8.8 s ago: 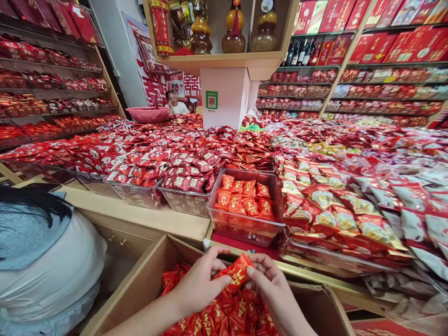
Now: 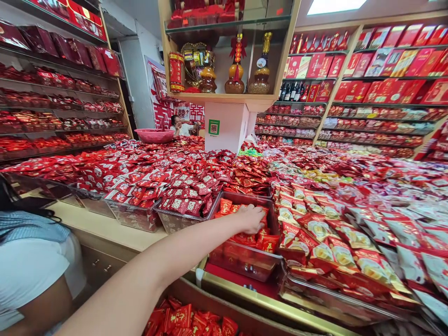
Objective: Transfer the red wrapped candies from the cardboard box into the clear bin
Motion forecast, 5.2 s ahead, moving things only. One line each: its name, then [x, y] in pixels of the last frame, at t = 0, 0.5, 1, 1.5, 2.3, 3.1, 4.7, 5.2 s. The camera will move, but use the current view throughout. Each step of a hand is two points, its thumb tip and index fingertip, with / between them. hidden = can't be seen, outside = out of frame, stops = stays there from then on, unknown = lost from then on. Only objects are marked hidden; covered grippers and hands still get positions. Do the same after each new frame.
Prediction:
small bunch of red wrapped candies: hidden hidden hidden [220, 319] [230, 276] [214, 226] stops
left hand: [266, 226]/[266, 217] [250, 230]/[259, 225] outside [218, 309]/[220, 313] [204, 296]/[210, 306] [205, 329]/[209, 330] outside outside

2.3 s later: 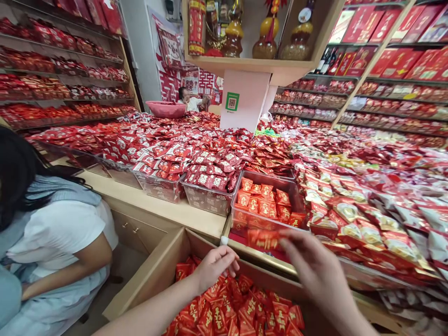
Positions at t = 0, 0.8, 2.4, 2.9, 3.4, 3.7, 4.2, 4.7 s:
small bunch of red wrapped candies: [264, 240] [239, 199] stops
red wrapped candy with gold lettering: hidden hidden hidden hidden [229, 284] [235, 275] [238, 259] [243, 266]
red wrapped candy with gold lettering: hidden hidden hidden hidden hidden [238, 261] [235, 249] [235, 249]
left hand: [234, 254]/[238, 262] [233, 278]/[235, 279] [219, 296]/[222, 287] [213, 291]/[219, 283] [222, 295]/[226, 265] [232, 277]/[236, 267] [232, 261]/[235, 244] [231, 261]/[232, 256]
right hand: [279, 243]/[275, 236] [242, 203]/[240, 202] [248, 304]/[241, 279] unknown

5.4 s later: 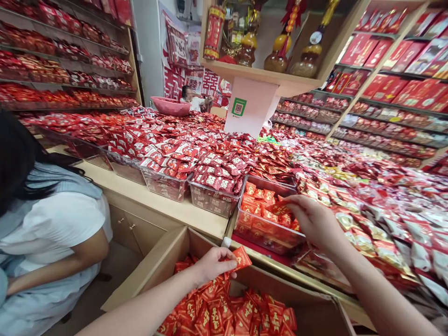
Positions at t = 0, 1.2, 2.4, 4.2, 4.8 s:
red wrapped candy with gold lettering: [279, 208] [261, 210] hidden hidden hidden
red wrapped candy with gold lettering: [240, 259] [238, 268] [246, 276] [281, 196] [281, 198]
left hand: [238, 262]/[238, 264] [236, 275]/[235, 270] [244, 292]/[246, 284] [291, 194]/[284, 193] [222, 304]/[222, 298]
right hand: [290, 207]/[283, 204] [263, 214]/[264, 214] [256, 273]/[253, 280] unknown

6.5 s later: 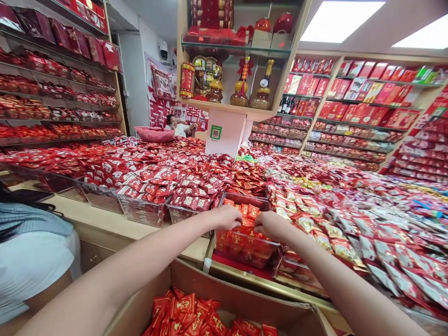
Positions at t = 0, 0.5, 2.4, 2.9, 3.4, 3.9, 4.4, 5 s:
left hand: [238, 226]/[243, 228] [243, 229]/[247, 227] [243, 236]/[243, 231] [248, 230]/[254, 232] [254, 231]/[262, 221] outside [185, 300]/[188, 298] [182, 306]/[185, 303]
right hand: [258, 229]/[257, 231] [256, 231]/[256, 231] [264, 234]/[261, 233] [263, 231]/[259, 231] [258, 307]/[255, 315] outside outside outside/[199, 320]

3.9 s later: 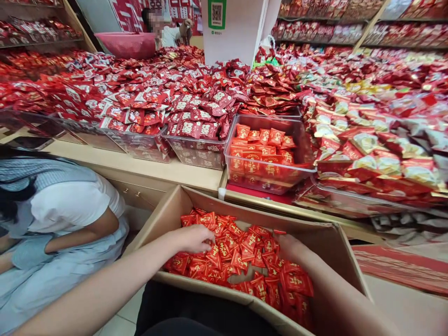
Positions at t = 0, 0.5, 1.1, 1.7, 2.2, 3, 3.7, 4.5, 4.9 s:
small bunch of red wrapped candies: hidden hidden [207, 224] [211, 228] [235, 227] [251, 136] [270, 136] [266, 144] [257, 150]
left hand: [212, 246]/[217, 245] [199, 219]/[203, 216] [198, 222]/[201, 220] [202, 237]/[208, 219] [233, 227]/[240, 215] [242, 125]/[245, 117] [263, 141]/[261, 142] [260, 159]/[264, 143] [244, 160]/[244, 156]
right hand: [283, 251]/[275, 245] [256, 246]/[253, 239] [212, 238]/[215, 228] [216, 236]/[220, 235] [243, 215]/[244, 224] [266, 154]/[265, 152] [282, 149]/[277, 152] [267, 157]/[264, 150] [272, 154]/[270, 156]

